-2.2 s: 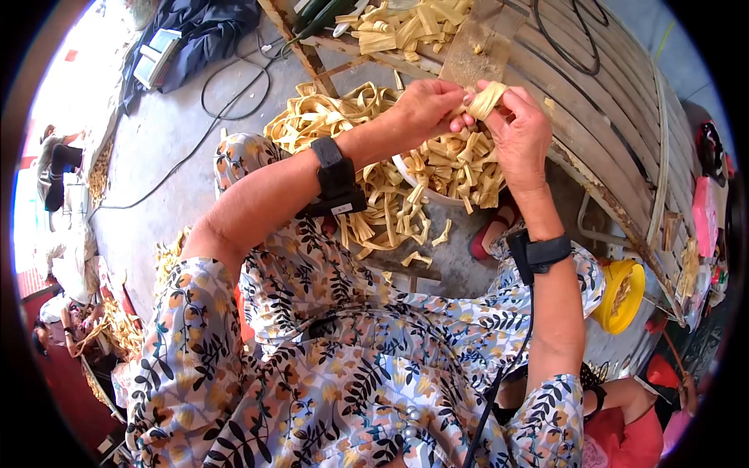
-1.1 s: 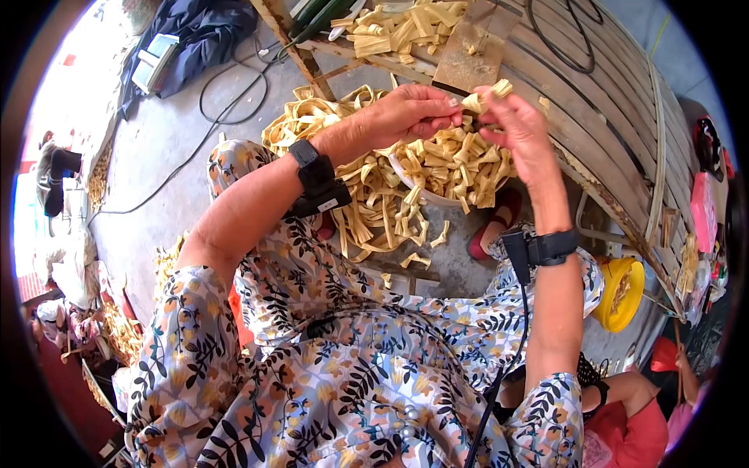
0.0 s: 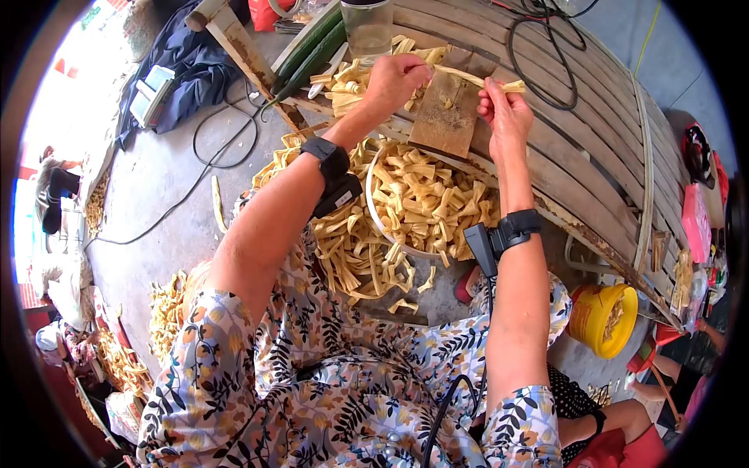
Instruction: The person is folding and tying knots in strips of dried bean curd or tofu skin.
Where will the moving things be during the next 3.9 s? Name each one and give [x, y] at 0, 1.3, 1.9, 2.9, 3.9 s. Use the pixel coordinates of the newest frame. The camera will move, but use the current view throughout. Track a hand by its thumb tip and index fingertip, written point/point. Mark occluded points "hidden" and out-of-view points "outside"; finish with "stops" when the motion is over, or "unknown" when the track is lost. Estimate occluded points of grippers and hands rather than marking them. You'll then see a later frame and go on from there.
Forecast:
long tofu skin strip: [456, 74] [507, 167] [449, 176] [442, 169] [441, 178]
left hand: [428, 70]/[429, 77] [506, 156]/[500, 154] [432, 181]/[424, 198] [430, 157]/[438, 170] [422, 177]/[421, 194]
right hand: [489, 80]/[489, 83] [509, 168]/[497, 162] [431, 206]/[411, 190] [437, 165]/[436, 173] [471, 161]/[465, 159]

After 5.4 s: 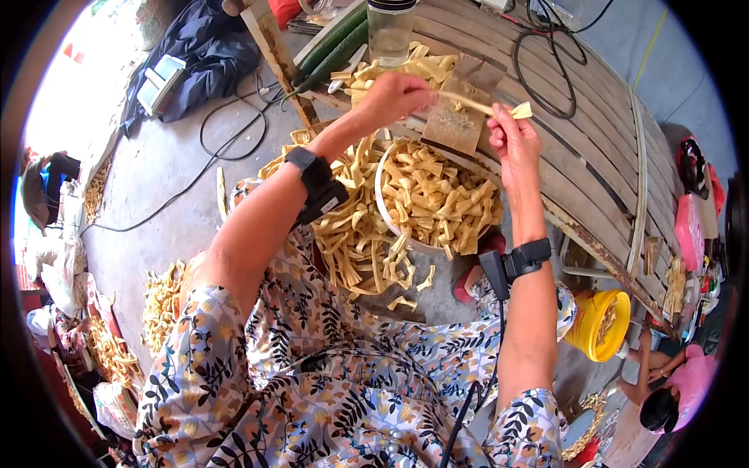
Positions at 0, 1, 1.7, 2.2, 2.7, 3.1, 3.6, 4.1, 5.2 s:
long tofu skin strip: [463, 101] [442, 123] [467, 168] [455, 164] [442, 166] [464, 157] [447, 167] [464, 113] [465, 167]
left hand: [433, 99]/[431, 103] [432, 134]/[435, 129] [436, 161]/[433, 171] [442, 155]/[448, 162] [447, 171]/[436, 160] [449, 163]/[452, 171] [438, 167]/[438, 184] [442, 107]/[437, 117] [457, 175]/[458, 166]
right hand: [499, 108]/[495, 107] [490, 149]/[494, 144] [470, 185]/[436, 175] [452, 168]/[464, 153] [444, 176]/[447, 171] [496, 145]/[492, 144] [449, 164]/[445, 160] [494, 116]/[492, 117] [475, 150]/[474, 152]

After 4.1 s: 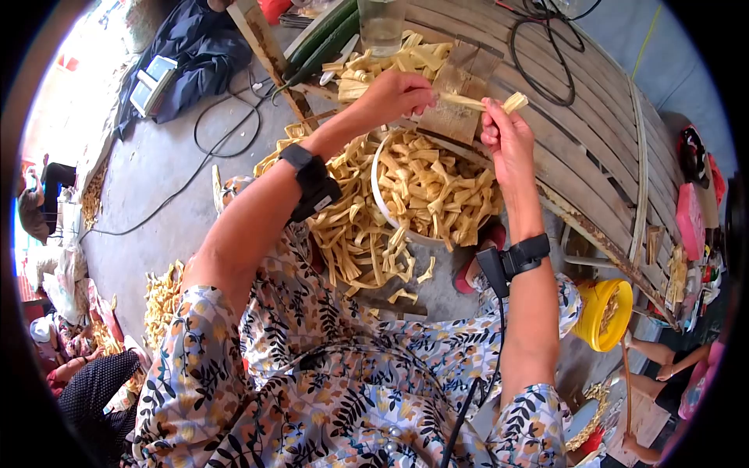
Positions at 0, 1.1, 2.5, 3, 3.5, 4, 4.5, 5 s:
long tofu skin strip: [459, 101] [462, 156] [448, 159] [451, 152] [452, 158] [445, 154] [454, 126] [465, 68]
left hand: [436, 95]/[431, 105] [454, 165]/[454, 155] [437, 147]/[444, 154] [443, 141]/[444, 148] [438, 158]/[435, 179] [431, 149]/[426, 167] [437, 123]/[433, 142] [446, 66]/[440, 72]
right hand: [491, 103]/[489, 104] [471, 138]/[470, 140] [444, 162]/[445, 162] [462, 149]/[460, 145] [461, 151]/[457, 145] [463, 146]/[458, 142] [480, 123]/[475, 120] [495, 74]/[493, 73]

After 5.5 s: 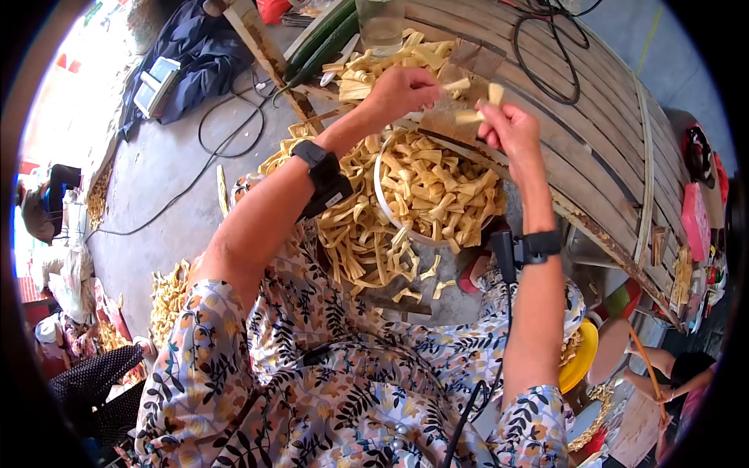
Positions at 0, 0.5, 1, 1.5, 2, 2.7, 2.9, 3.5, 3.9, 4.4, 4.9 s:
long tofu skin strip: [452, 88] [468, 174] [462, 163] [450, 162] [448, 159] [462, 150] [450, 154] [460, 121] [463, 65] [442, 69] [465, 152]
left hand: [438, 91]/[438, 92] [466, 184]/[467, 170] [435, 143]/[435, 148] [448, 157]/[455, 176] [450, 159]/[442, 158] [441, 149]/[438, 164] [437, 152]/[434, 166] [438, 127]/[435, 136] [437, 63]/[435, 67] [429, 76]/[432, 87] [457, 161]/[467, 148]
right hand: [481, 105]/[480, 116] [460, 147]/[457, 163] [461, 179]/[428, 174] [445, 162]/[443, 147] [441, 162]/[442, 166] [492, 135]/[491, 137] [465, 148]/[463, 144] [496, 113]/[491, 118] [494, 70]/[493, 76] [498, 97]/[494, 105] [477, 132]/[472, 137]

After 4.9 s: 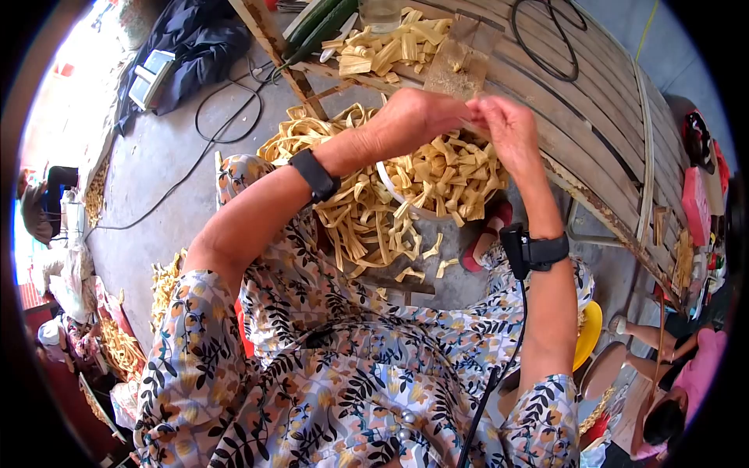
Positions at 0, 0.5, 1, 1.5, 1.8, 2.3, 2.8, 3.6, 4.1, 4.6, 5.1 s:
long tofu skin strip: [468, 119] [458, 142] [454, 139] [456, 115] [449, 127] [469, 104] [476, 108] [461, 114] [461, 115] [455, 124] [461, 71]
left hand: [460, 128]/[470, 114] [437, 110]/[430, 125] [461, 150]/[464, 175] [444, 103]/[448, 111] [454, 131]/[439, 117] [450, 102]/[456, 112] [458, 127]/[457, 132] [464, 131]/[461, 148] [454, 131]/[451, 148] [440, 135]/[431, 148] [434, 62]/[437, 72]
right hand: [479, 99]/[474, 105] [451, 147]/[429, 154] [444, 141]/[438, 136] [449, 116]/[450, 123] [443, 133]/[442, 134] [491, 96]/[484, 92] [501, 94]/[499, 99] [468, 106]/[466, 111] [479, 97]/[475, 100] [450, 124]/[451, 119] [496, 77]/[493, 74]

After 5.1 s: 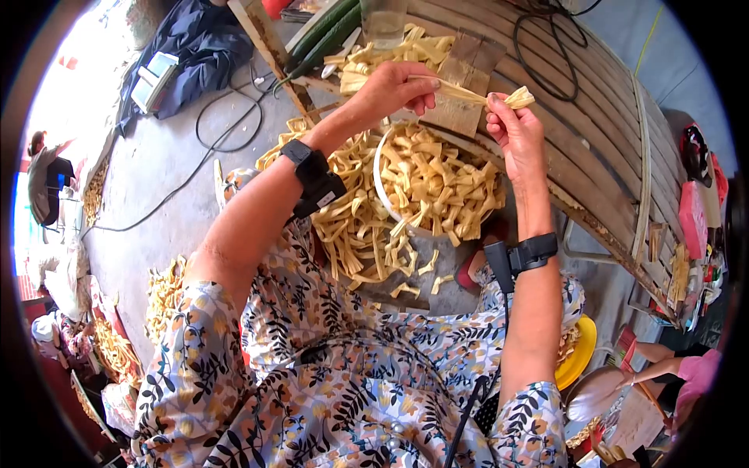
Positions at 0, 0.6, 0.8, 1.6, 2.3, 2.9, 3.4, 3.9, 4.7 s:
long tofu skin strip: [461, 94] [467, 59] [467, 58] [458, 62] [402, 96] hidden hidden hidden hidden
tofu skin knot: hidden hidden hidden [497, 74] [479, 141] hidden hidden hidden hidden
long tofu skin strip: hidden hidden hidden hidden hidden [355, 215] [345, 202] [378, 162] [438, 180]
left hand: [435, 84]/[437, 94] [450, 49]/[450, 55] [452, 48]/[452, 54] [443, 55]/[444, 60] [419, 51]/[411, 50] [350, 218]/[359, 210] [355, 195]/[350, 196] [306, 82]/[324, 81] [417, 185]/[415, 171]
right hand: [495, 99]/[493, 96] [499, 65]/[500, 67] [499, 64]/[499, 66] [488, 72]/[489, 73] [474, 144]/[481, 149] [451, 166]/[449, 165] [450, 167]/[447, 167] [383, 200]/[365, 200] [443, 164]/[445, 172]

